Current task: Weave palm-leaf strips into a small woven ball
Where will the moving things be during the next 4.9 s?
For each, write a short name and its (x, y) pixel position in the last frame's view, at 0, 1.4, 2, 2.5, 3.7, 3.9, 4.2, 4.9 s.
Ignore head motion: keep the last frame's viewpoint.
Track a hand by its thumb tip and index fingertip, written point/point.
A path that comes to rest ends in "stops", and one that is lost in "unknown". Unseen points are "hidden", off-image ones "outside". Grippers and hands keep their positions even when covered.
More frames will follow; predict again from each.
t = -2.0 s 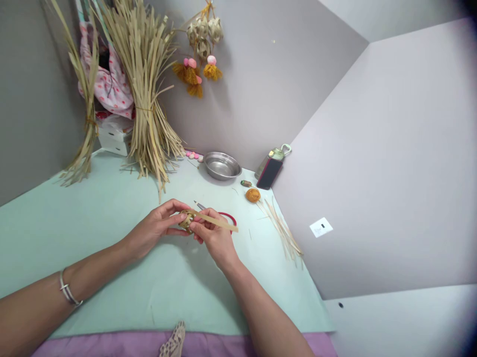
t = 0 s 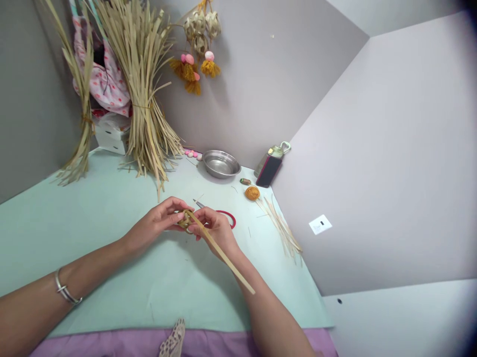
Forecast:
small woven palm-leaf ball with loose strip ends: (186, 219) (182, 225) (183, 222) (192, 212) (187, 210) stops
left hand: (186, 211)/(190, 210) (185, 209)/(185, 217) (184, 206)/(187, 208) (189, 211)/(193, 205) (188, 209)/(188, 202) (191, 215)/(188, 204) (190, 216)/(187, 204) (188, 213)/(183, 203)
right hand: (186, 228)/(191, 224) (183, 224)/(188, 218) (187, 219)/(193, 216) (189, 218)/(198, 210) (197, 213)/(194, 210) (191, 218)/(189, 214) (192, 216)/(191, 219) (191, 220)/(195, 223)

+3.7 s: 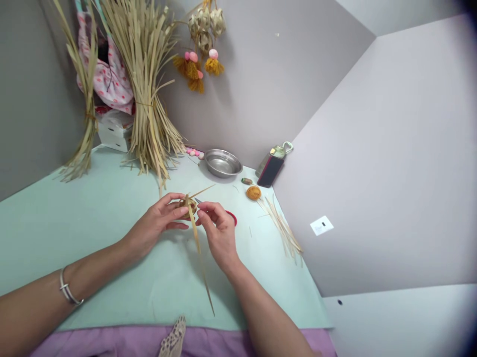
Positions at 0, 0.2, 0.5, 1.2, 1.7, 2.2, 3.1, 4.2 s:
left hand: (189, 207)/(189, 200) (193, 214)/(190, 203) (192, 214)/(189, 202) (190, 211)/(185, 202) (190, 212)/(184, 202) stops
right hand: (199, 212)/(196, 208) (193, 216)/(191, 213) (194, 215)/(193, 217) (193, 218)/(197, 222) (195, 219)/(197, 223) (195, 220)/(196, 225) (203, 212)/(200, 218) (189, 214)/(189, 213)

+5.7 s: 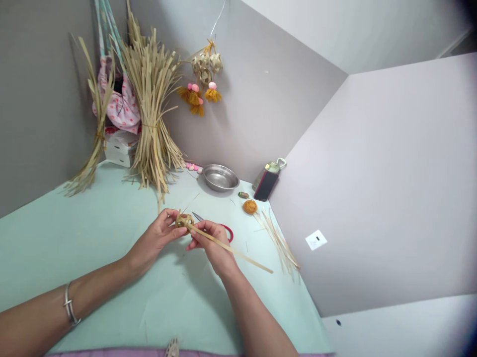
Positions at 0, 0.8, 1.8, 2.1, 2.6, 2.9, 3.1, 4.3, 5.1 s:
small woven palm-leaf ball with loose strip ends: (184, 222) (187, 224) (187, 224) (189, 227) stops
left hand: (188, 225)/(181, 220) (183, 219)/(181, 222) (181, 220)/(186, 218) (185, 223)/(191, 218) (189, 228)/(193, 223) (188, 224)/(192, 220) (186, 222)/(191, 218) (189, 232)/(191, 227) (189, 229)/(188, 227)
right hand: (189, 230)/(192, 233) (190, 229)/(193, 233) (192, 233)/(190, 237) (197, 237)/(196, 240) (201, 234)/(200, 238) (197, 231)/(200, 234) (198, 233)/(196, 234) (201, 237)/(199, 236) (194, 234)/(197, 233)

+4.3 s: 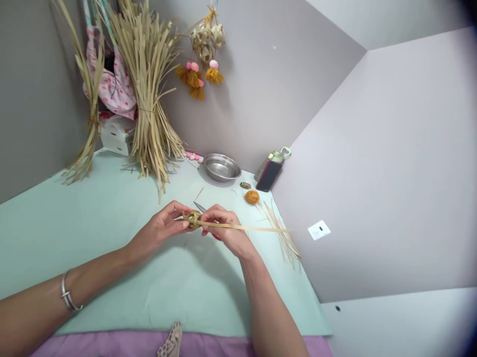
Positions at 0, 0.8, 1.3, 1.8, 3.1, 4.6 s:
right hand: (202, 226)/(201, 224) (195, 222)/(198, 222) (194, 219)/(197, 218) (196, 220)/(203, 213) (197, 217)/(190, 214) (200, 217)/(192, 211)

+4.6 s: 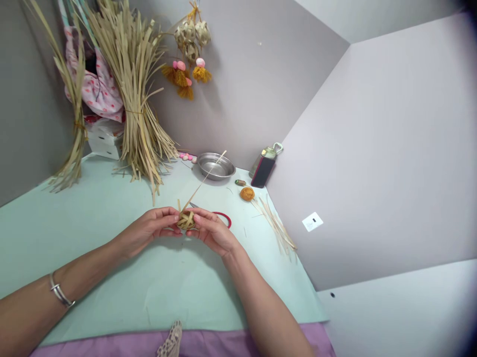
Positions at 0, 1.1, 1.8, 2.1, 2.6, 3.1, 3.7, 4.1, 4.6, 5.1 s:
small woven palm-leaf ball with loose strip ends: (186, 222) (186, 220) (185, 221) (187, 222) (189, 228) (192, 229) (193, 232) (193, 233) (188, 224) (185, 219)
left hand: (183, 215)/(185, 222) (180, 217)/(177, 220) (179, 219)/(177, 222) (182, 219)/(180, 221) (183, 226)/(180, 228) (185, 229)/(184, 226) (185, 232)/(184, 230) (185, 233)/(185, 230) (182, 224)/(181, 221) (180, 221)/(178, 219)
right hand: (193, 217)/(185, 211) (194, 215)/(184, 210) (193, 219)/(185, 210) (193, 215)/(186, 212) (190, 222)/(188, 218) (192, 224)/(189, 219) (192, 227)/(188, 223) (192, 228)/(188, 223) (194, 209)/(187, 214) (189, 213)/(186, 208)

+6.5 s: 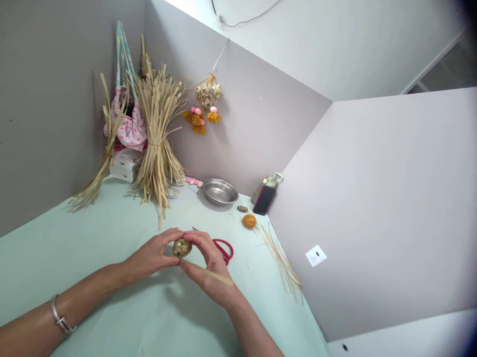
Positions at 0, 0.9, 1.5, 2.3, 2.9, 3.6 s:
small woven palm-leaf ball with loose strip ends: (182, 247) (194, 237) (181, 235) (175, 231) stops
left hand: (183, 260)/(193, 239) (181, 238)/(174, 253) (181, 232)/(187, 233) (175, 224)/(178, 228) stops
right hand: (182, 267)/(183, 239) (206, 233)/(204, 231) (198, 244)/(194, 243) (175, 270)/(174, 275) (180, 263)/(176, 268) (183, 260)/(179, 267)

